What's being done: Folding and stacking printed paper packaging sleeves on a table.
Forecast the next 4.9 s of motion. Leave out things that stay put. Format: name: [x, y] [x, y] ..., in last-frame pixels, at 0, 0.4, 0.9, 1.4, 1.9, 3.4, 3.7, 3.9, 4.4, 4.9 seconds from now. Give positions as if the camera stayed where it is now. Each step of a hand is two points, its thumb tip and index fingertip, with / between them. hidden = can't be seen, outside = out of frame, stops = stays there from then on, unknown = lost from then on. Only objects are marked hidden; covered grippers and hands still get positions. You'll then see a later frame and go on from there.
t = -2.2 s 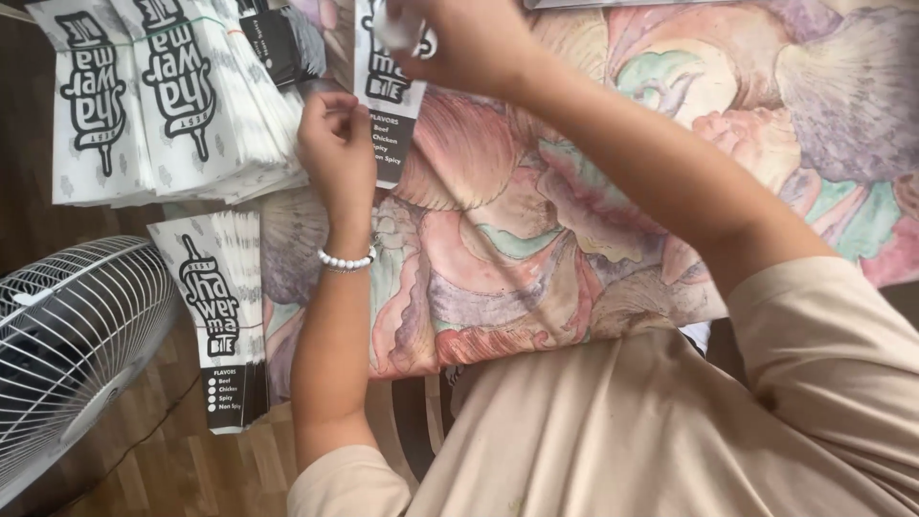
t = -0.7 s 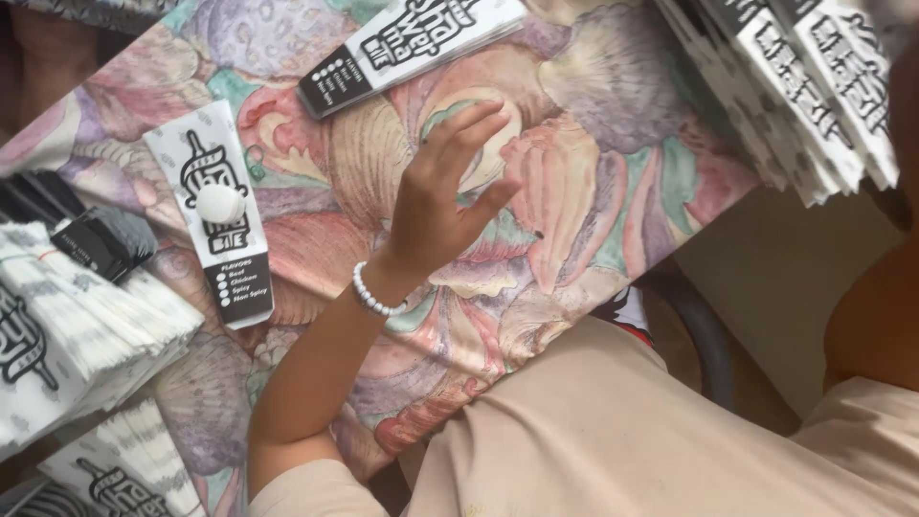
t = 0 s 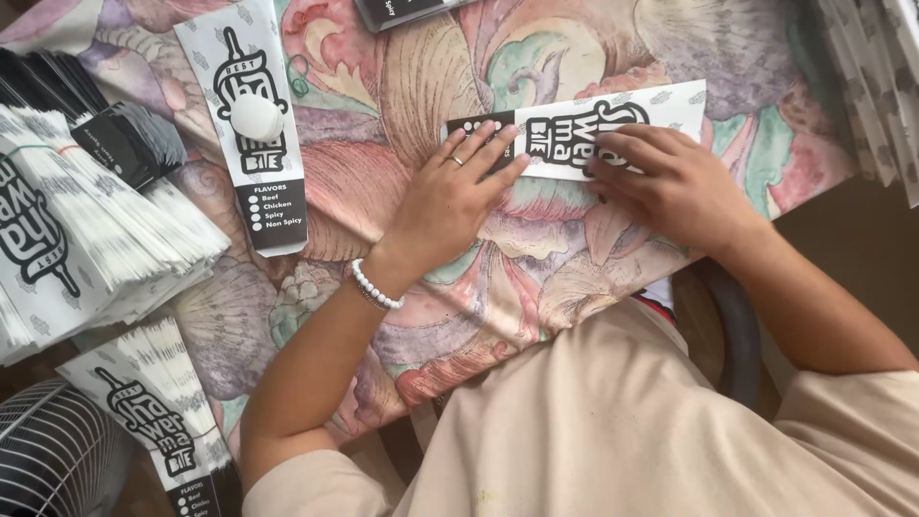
single printed paper sleeve: [582, 136] [590, 135] [632, 159] [744, 119] [745, 105] hidden hidden hidden hidden hidden
thick stack of printed paper sleeves: [879, 79] [879, 79] [872, 96] [866, 111] [860, 126] hidden [843, 84] [688, 69] [621, 4] [616, 2]
left hand: [496, 188]/[528, 159] [517, 205]/[543, 164] [560, 161]/[573, 153] [797, 136]/[763, 120] [792, 107]/[755, 111] outside outside [661, 6]/outside [640, 14]/outside [655, 27]/outside
right hand: [592, 189]/[585, 166] [649, 217]/[642, 175] unknown

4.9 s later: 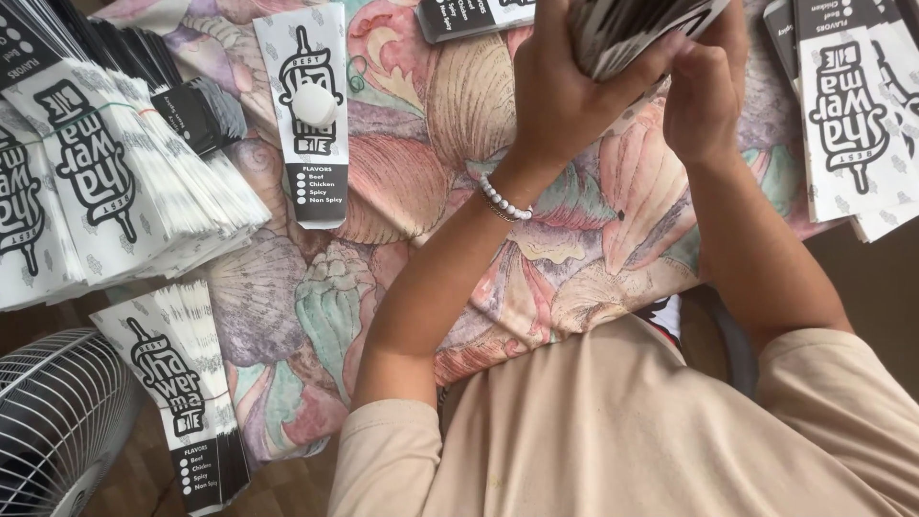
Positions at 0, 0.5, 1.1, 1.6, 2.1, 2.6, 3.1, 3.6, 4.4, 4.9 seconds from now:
thick stack of printed paper sleeves: [639, 29] [646, 40] [628, 62] [653, 65] [628, 53] [627, 59] [628, 56] [629, 123] [634, 121] [638, 125]
left hand: [671, 48]/[598, 5] [655, 76]/[625, 31] [584, 92]/[581, 35] [586, 79]/[589, 53] [655, 92]/[584, 34] [619, 71]/[604, 61] [641, 78]/[606, 59] [606, 240]/[581, 212] [568, 160]/[553, 144] [562, 176]/[556, 151]
right hand: [682, 45]/[678, 25] [676, 55]/[664, 42] [669, 54]/[672, 50] [670, 43]/[661, 51] [669, 72]/[648, 30] [657, 76]/[641, 56] [644, 87]/[635, 43] [654, 99]/[612, 76] [618, 158]/[609, 154] [631, 161]/[608, 169]

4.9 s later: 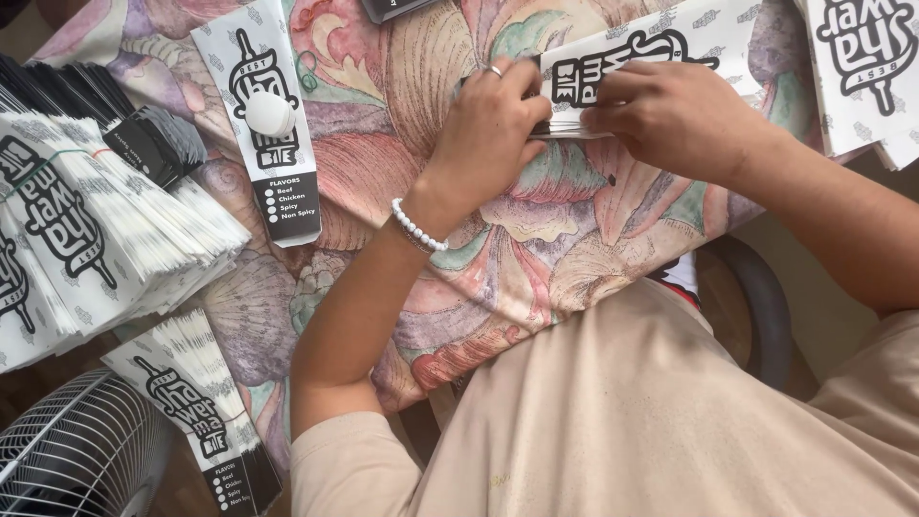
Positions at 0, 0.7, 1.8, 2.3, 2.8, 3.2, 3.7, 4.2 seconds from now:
left hand: [545, 148]/[534, 121] [541, 128]/[544, 109] [521, 130]/[519, 99] [519, 130]/[521, 94] [512, 127]/[520, 109] [521, 134]/[551, 109] [528, 121]/[531, 136] [542, 134]/[543, 94]
right hand: [618, 119]/[594, 131] [587, 131]/[585, 107] [623, 150]/[583, 2] [646, 132]/outside [614, 124]/[611, 119] [623, 128]/[602, 125] [617, 123]/[595, 124] [609, 128]/[601, 106]

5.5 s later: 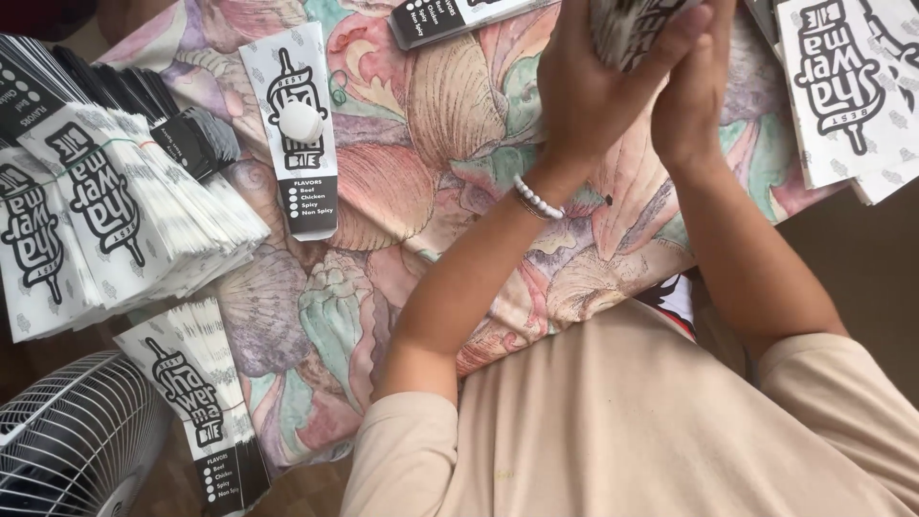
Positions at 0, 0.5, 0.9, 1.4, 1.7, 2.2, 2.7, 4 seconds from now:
thick stack of printed paper sleeves: [642, 26] [660, 24] [668, 15] [673, 3] [656, 10] [675, 17] [666, 13] [631, 53]
left hand: [693, 28]/outside [686, 49]/[617, 12] [685, 59]/[619, 8] [683, 37]/[639, 25] [642, 83]/[621, 25] [695, 53]/outside [688, 46]/[610, 34] [596, 70]/[592, 19]

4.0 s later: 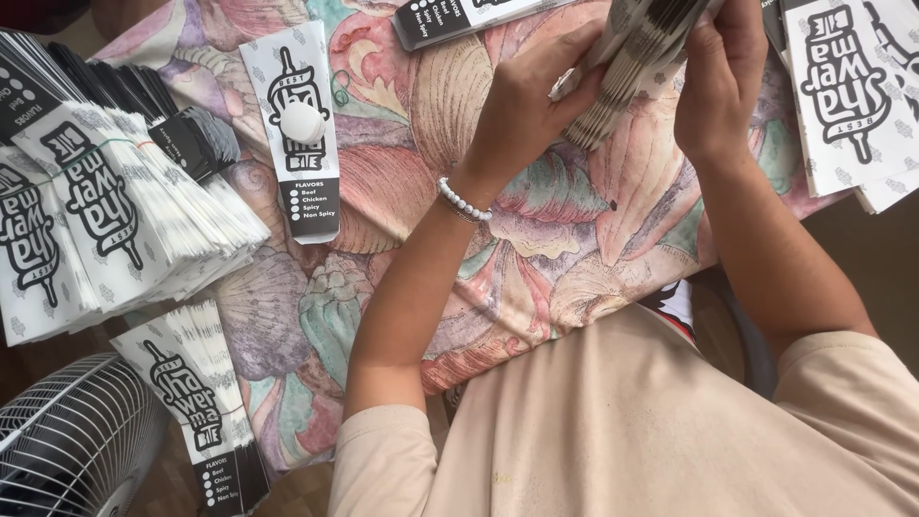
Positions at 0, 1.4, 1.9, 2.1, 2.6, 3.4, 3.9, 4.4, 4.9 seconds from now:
thick stack of printed paper sleeves: [639, 60] [646, 93] [642, 89] [638, 91] [631, 89] stops
left hand: [603, 76]/[600, 25] [573, 156]/[559, 106] [543, 131]/[560, 81] [545, 130]/[554, 93] [526, 132]/[584, 109] [560, 104]/[572, 63] [568, 108]/[568, 50] [552, 122]/[546, 89] [549, 123]/[556, 85]
right hand: [698, 19]/[688, 22] [629, 57]/[603, 56] [636, 142]/[606, 25] [634, 140]/[606, 35] [664, 135]/[611, 128] [622, 127]/[607, 56] [623, 130]/[606, 53] [622, 134]/[621, 71] [619, 133]/[609, 54]

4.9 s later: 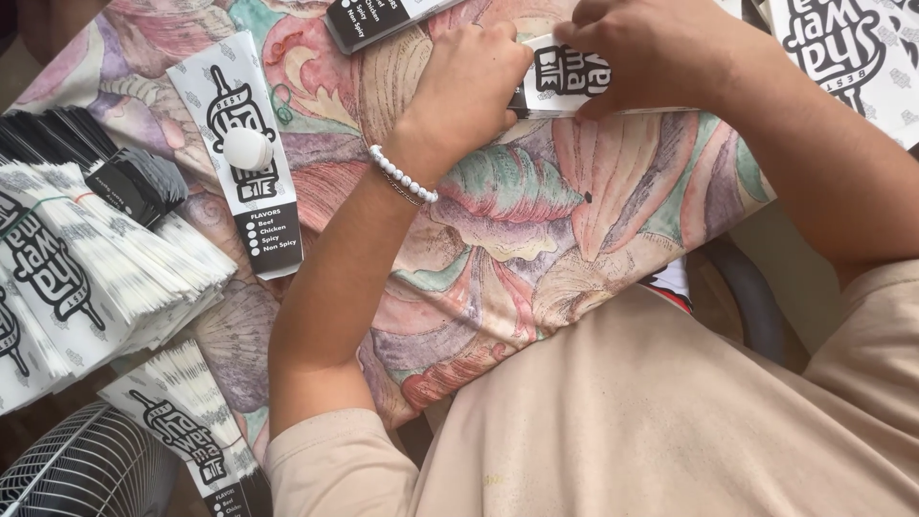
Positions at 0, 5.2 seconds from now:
left hand: [510, 117]/[512, 75] [429, 19]/outside

